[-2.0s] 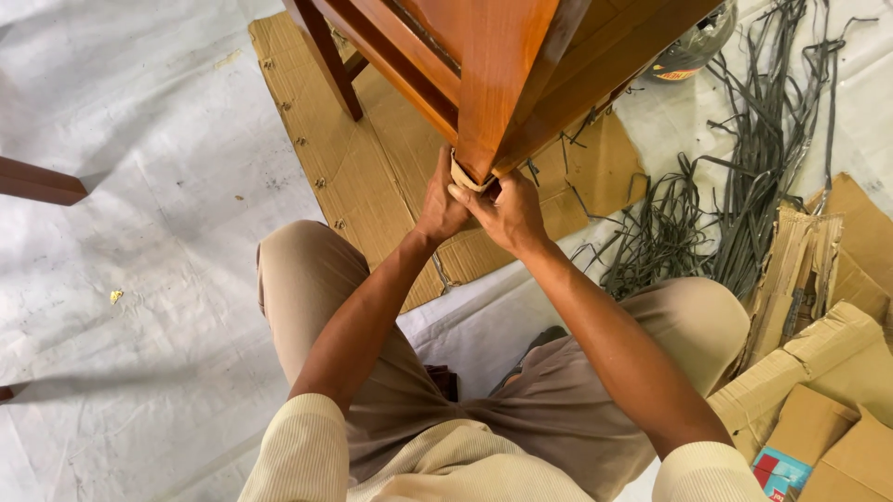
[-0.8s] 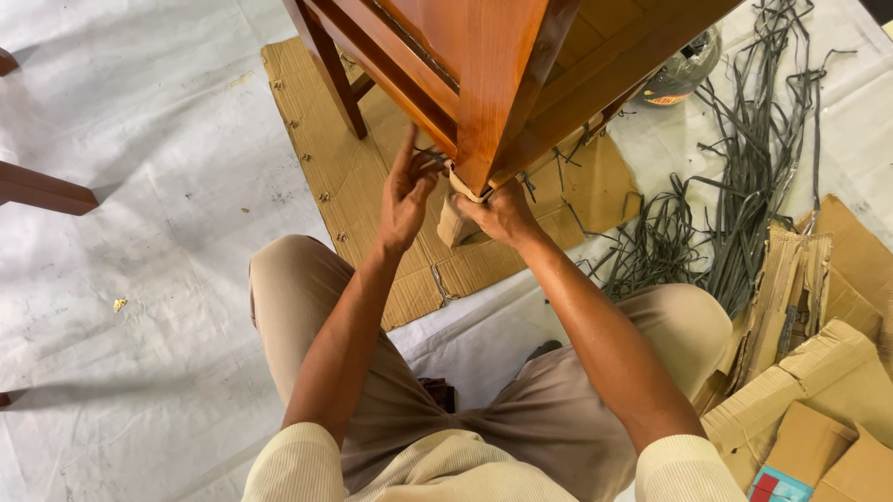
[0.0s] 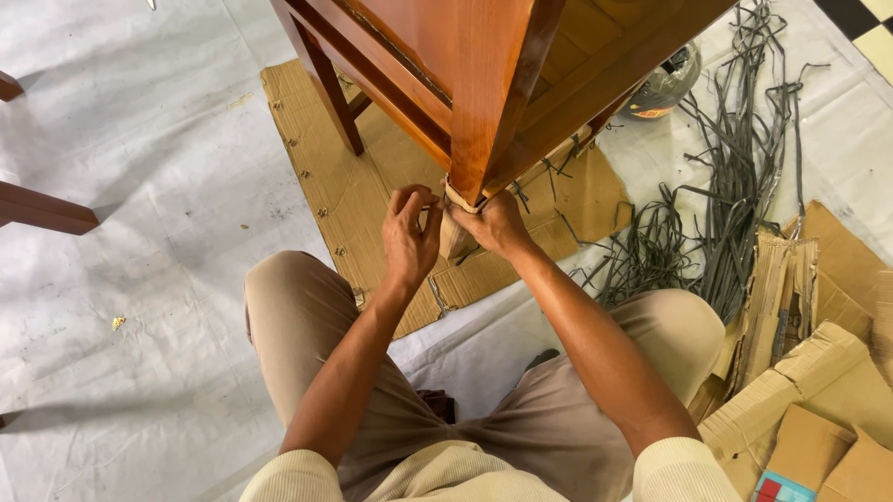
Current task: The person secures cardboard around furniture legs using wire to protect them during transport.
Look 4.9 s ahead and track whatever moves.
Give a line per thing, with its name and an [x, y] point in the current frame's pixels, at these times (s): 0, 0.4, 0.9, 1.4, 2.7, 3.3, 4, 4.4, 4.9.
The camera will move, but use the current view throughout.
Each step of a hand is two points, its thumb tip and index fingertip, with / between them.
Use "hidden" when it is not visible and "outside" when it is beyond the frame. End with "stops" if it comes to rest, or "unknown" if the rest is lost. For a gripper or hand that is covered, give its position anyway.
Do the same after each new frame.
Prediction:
black plastic tie string: [437, 204] [466, 234] [464, 220] [476, 214] [472, 228] [473, 228] [467, 230] stops
left hand: [440, 204]/[435, 200] [447, 209]/[448, 209] [454, 212]/[453, 214] [469, 219]/[464, 217] [472, 238]/[476, 240] [476, 247]/[475, 245] [456, 246]/[457, 233] [461, 244]/[459, 248] [449, 217]/[460, 222]
right hand: [451, 206]/[446, 184] [460, 205]/[456, 183] [472, 218]/[483, 201] [485, 226]/[486, 224] [473, 251]/[479, 250] [472, 229]/[479, 227] [477, 241]/[471, 227] [475, 249]/[472, 236] [476, 244]/[476, 238]

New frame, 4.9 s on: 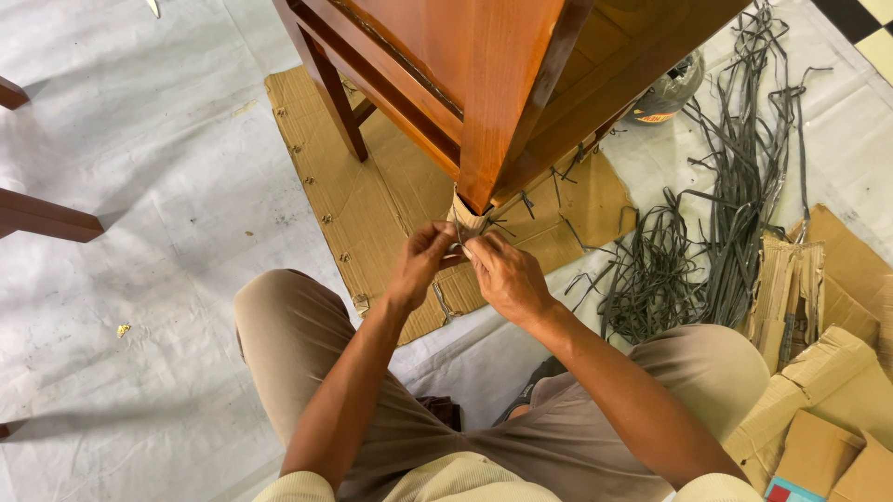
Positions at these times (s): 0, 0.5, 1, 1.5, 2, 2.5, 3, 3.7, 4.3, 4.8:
left hand: [445, 228]/[456, 233] [457, 236]/[461, 235] [462, 248]/[468, 232] [456, 243]/[442, 256] [437, 223]/[423, 240] [443, 230]/[455, 247] [445, 227]/[455, 243] [454, 244]/[465, 255] [455, 240]/[463, 244] [457, 243]/[463, 227]
right hand: [472, 255]/[472, 249] [473, 243]/[481, 244] [470, 244]/[473, 240] [473, 240]/[477, 236] [480, 232]/[481, 230] [485, 229]/[486, 225] [485, 231]/[486, 229] [480, 242]/[468, 239] [475, 245]/[474, 237] [475, 242]/[479, 235]

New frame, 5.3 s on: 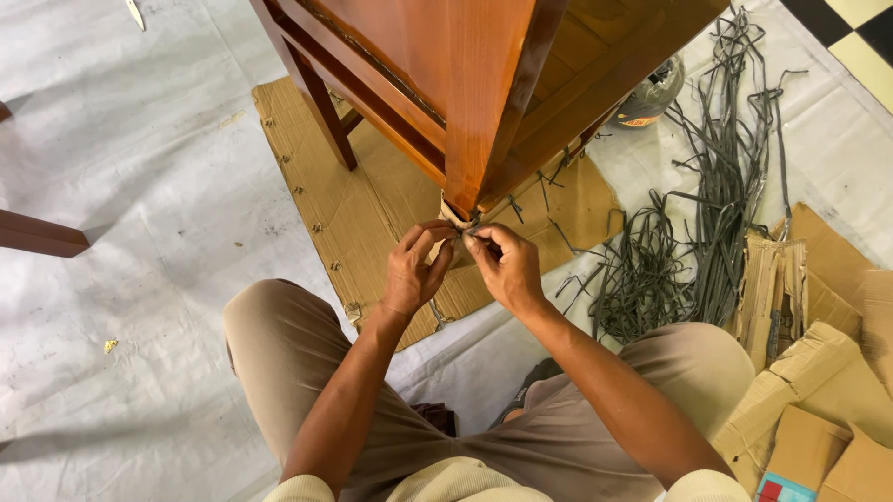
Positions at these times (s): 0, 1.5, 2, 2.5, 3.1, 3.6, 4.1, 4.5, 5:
left hand: [452, 244]/[452, 232] [446, 235]/[446, 226] [449, 239]/[450, 237] [450, 239]/[449, 228] [446, 241]/[450, 230] [436, 225]/[435, 217] [437, 223]/[437, 216] [439, 231]/[433, 223] [481, 302]/[475, 293]
right hand: [467, 239]/[473, 238] [459, 246]/[460, 238] [460, 244]/[460, 240] [464, 241]/[462, 239] [463, 241]/[467, 239] [471, 244]/[475, 241] [470, 264]/[484, 270] [464, 281]/[468, 281] [493, 305]/[495, 302]

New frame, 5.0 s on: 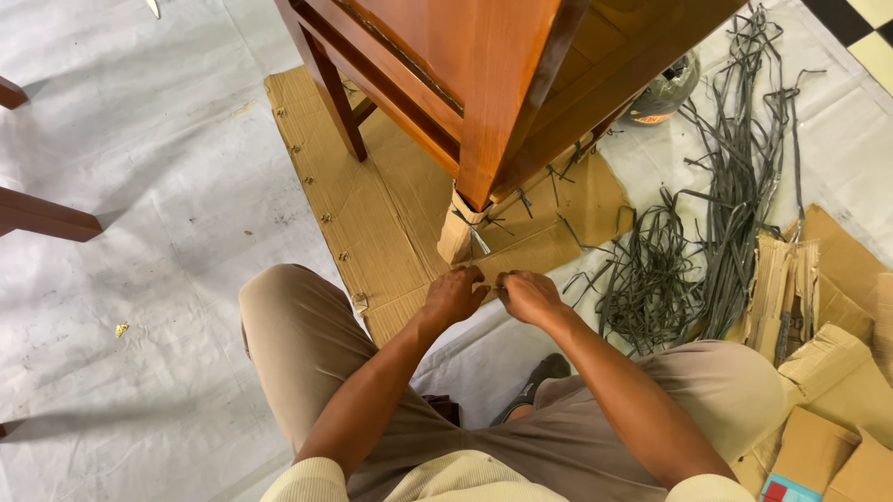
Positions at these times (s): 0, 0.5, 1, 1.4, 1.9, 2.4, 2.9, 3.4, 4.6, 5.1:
black plastic tie string: [579, 276] [579, 276] [579, 276] [579, 276] [582, 277] [523, 277] [497, 258] [465, 253] [527, 219] [455, 208]
left hand: [486, 288]/[480, 279] [500, 299]/[493, 288] [508, 311]/[503, 300] [508, 311]/[504, 302] [503, 311]/[500, 302] [512, 278]/[511, 250] [487, 254]/[484, 250] [446, 251]/[444, 251] [425, 198]/[422, 178] [455, 210]/[464, 196]
right hand: [498, 290]/[500, 288] [533, 298]/[537, 298] [566, 296]/[572, 293] [575, 306]/[586, 290] [585, 295]/[587, 283] [523, 269]/[531, 281] [508, 260]/[500, 256] [486, 259]/[490, 262] [526, 193]/[527, 190] [495, 201]/[497, 200]

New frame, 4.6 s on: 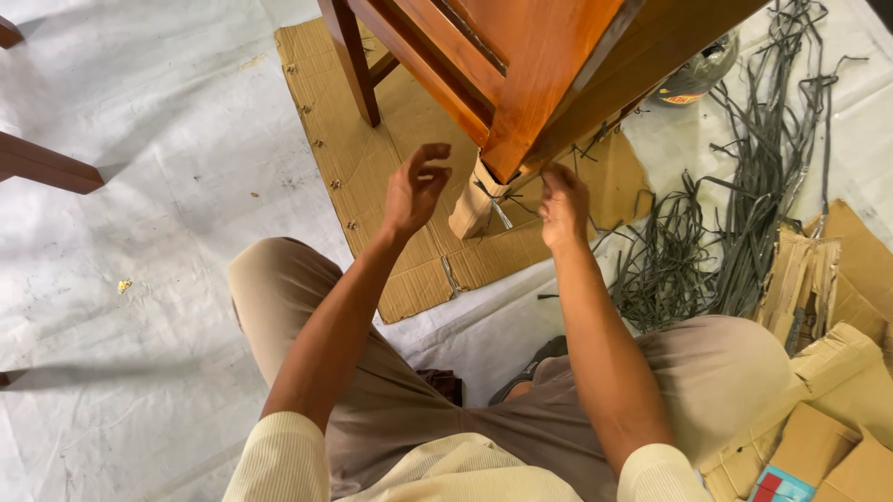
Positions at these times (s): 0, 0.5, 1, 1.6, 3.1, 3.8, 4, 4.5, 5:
black plastic tie string: [544, 197] [471, 181] [462, 185] [469, 200] [487, 221] [480, 208] [482, 211] [482, 219] [484, 206]
left hand: [444, 169]/[442, 148] [473, 182]/[482, 169] [457, 188]/[454, 189] [468, 207]/[467, 209] [489, 233]/[490, 238] [485, 238]/[486, 230] [482, 237]/[485, 235] [484, 235]/[478, 224] [480, 226]/[476, 226]
right hand: [546, 169]/[546, 167] [512, 176]/[514, 176] [512, 185]/[513, 187] [498, 208]/[495, 215] [503, 228]/[508, 231] [484, 213]/[488, 211] [489, 216]/[486, 210] [495, 222]/[483, 211] [501, 220]/[491, 206]

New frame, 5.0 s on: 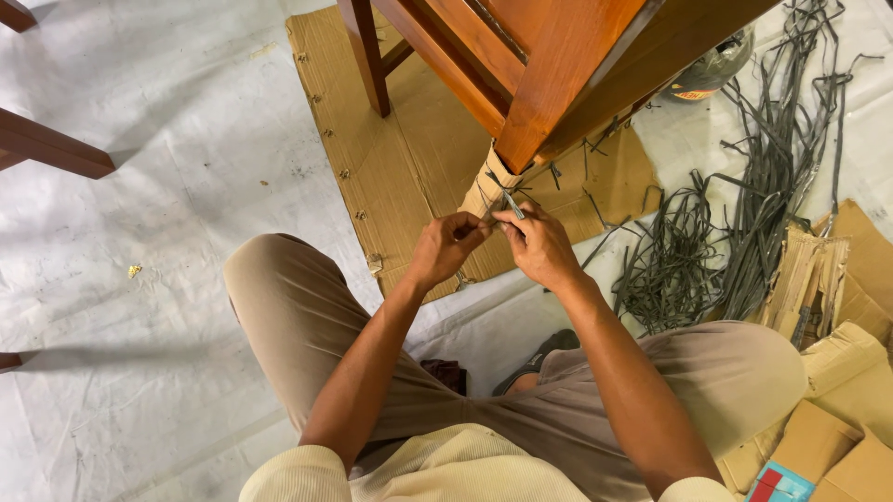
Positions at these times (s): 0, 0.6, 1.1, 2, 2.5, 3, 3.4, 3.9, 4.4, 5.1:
left hand: [485, 233]/[482, 232] [461, 205]/[480, 213] [479, 218]/[483, 222] [485, 228]/[482, 220] [469, 216]/[463, 213] [459, 205]/[453, 205] [457, 214]/[471, 205] [454, 214]/[468, 210] [465, 230]/[475, 221] [471, 200]/[479, 207]
right hand: [507, 227]/[498, 214] [500, 225]/[501, 218] [497, 223]/[502, 219] [497, 227]/[496, 221] [516, 216]/[523, 211] [526, 215]/[528, 209] [521, 221]/[516, 208] [517, 221]/[512, 211] [503, 223]/[494, 211] [495, 220]/[495, 210]

